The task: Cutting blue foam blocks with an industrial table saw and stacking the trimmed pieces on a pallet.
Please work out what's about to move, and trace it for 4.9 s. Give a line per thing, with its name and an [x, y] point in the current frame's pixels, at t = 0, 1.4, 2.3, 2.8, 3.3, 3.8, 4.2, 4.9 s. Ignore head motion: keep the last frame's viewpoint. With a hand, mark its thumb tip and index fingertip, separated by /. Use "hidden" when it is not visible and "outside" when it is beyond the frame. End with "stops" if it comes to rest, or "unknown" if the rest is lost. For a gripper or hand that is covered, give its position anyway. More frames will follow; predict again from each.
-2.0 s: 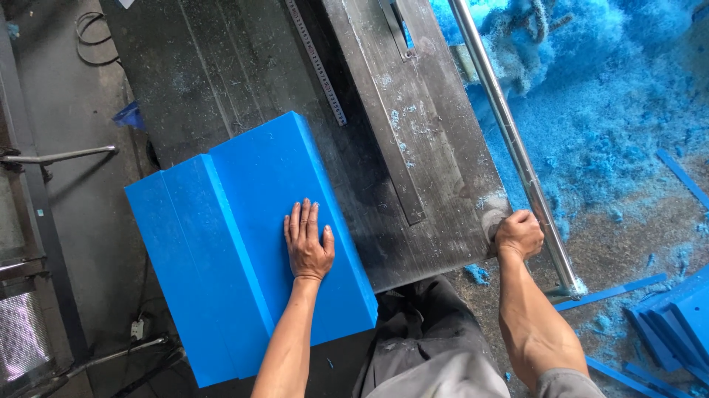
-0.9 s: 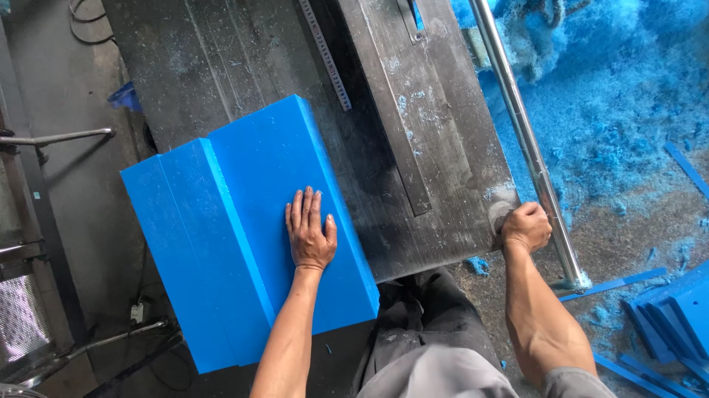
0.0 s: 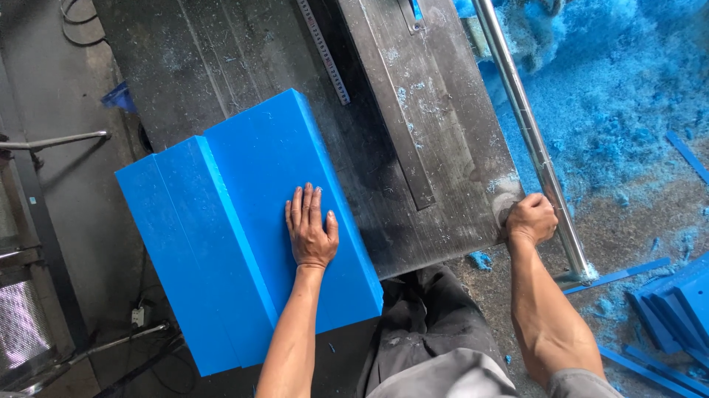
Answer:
blue foam strip: hidden hidden [403, 11] [403, 11] [403, 11] [403, 11] outside [410, 21]
right hand: [540, 195]/[533, 201] [540, 198]/[531, 205] [540, 198]/[531, 207] [542, 198]/[533, 206] [546, 197]/[536, 206] [507, 151]/[507, 142] [401, 50]/[394, 31] [414, 101]/[407, 78]

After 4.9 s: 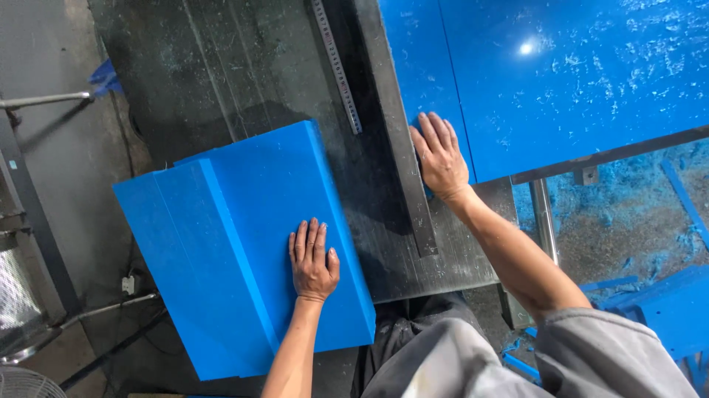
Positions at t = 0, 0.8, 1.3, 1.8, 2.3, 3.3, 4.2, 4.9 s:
blue foam strip: [421, 72] [443, 181] [469, 244] [402, 308] [280, 248] [301, 256] stops
left hand: [330, 248]/[324, 224] [324, 248]/[317, 224] [326, 248]/[315, 225] [202, 271]/[177, 265] [187, 277]/[195, 266] [209, 275]/[184, 269] [300, 260]/[277, 249] [302, 258]/[278, 248]
right hand: [418, 148]/[413, 125] [442, 275]/[440, 251] [452, 297]/[490, 260] [389, 365]/[417, 334] [280, 297]/[288, 265] [495, 290]/[501, 284] [560, 221]/[551, 228] [557, 220]/[550, 227]

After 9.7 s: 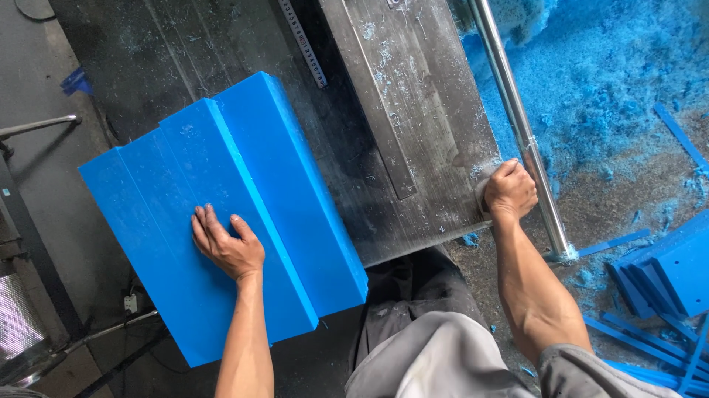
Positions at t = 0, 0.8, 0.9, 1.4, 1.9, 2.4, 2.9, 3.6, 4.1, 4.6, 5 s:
blue foam strip: hidden [375, 9] [375, 9] [375, 9] [375, 9] outside outside [390, 24] [435, 160] [472, 278] [324, 216]
right hand: [513, 160]/[506, 172] [514, 158]/[510, 171] [514, 158]/[509, 171] [517, 158]/[511, 170] [517, 155]/[513, 167] [387, 36]/[389, 8] [381, 54]/[381, 20] [402, 118]/[400, 85] [421, 230]/[449, 191] [462, 307]/[518, 252] [332, 253]/[360, 204]

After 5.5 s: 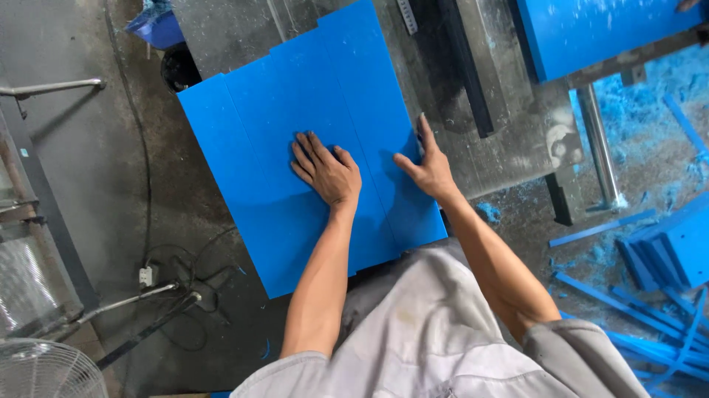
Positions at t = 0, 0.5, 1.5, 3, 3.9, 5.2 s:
left hand: [335, 148]/[311, 133] [338, 142]/[314, 129] [331, 135]/[307, 122] [332, 131]/[311, 115] stops
right hand: [393, 161]/[420, 115] [494, 158]/[487, 150] [564, 102]/[558, 117] [567, 103]/[558, 119] [565, 106]/[552, 126] [567, 105]/[555, 125]

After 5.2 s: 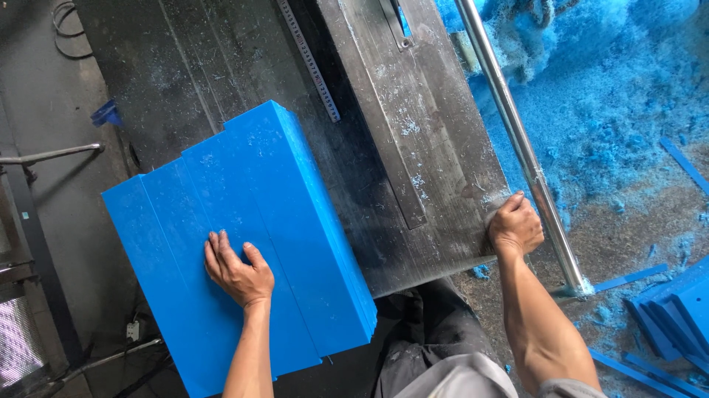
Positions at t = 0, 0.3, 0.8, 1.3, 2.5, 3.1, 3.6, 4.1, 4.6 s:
blue foam strip: hidden hidden hidden hidden [389, 44] [389, 44] [389, 44] [389, 44] [393, 28]
right hand: [520, 191]/[513, 206] [520, 192]/[512, 208] [520, 192]/[514, 207] [523, 192]/[514, 206] [525, 192]/[518, 206] [526, 193]/[519, 208] [527, 190]/[520, 206] [534, 181]/[532, 188] [393, 74]/[394, 45]

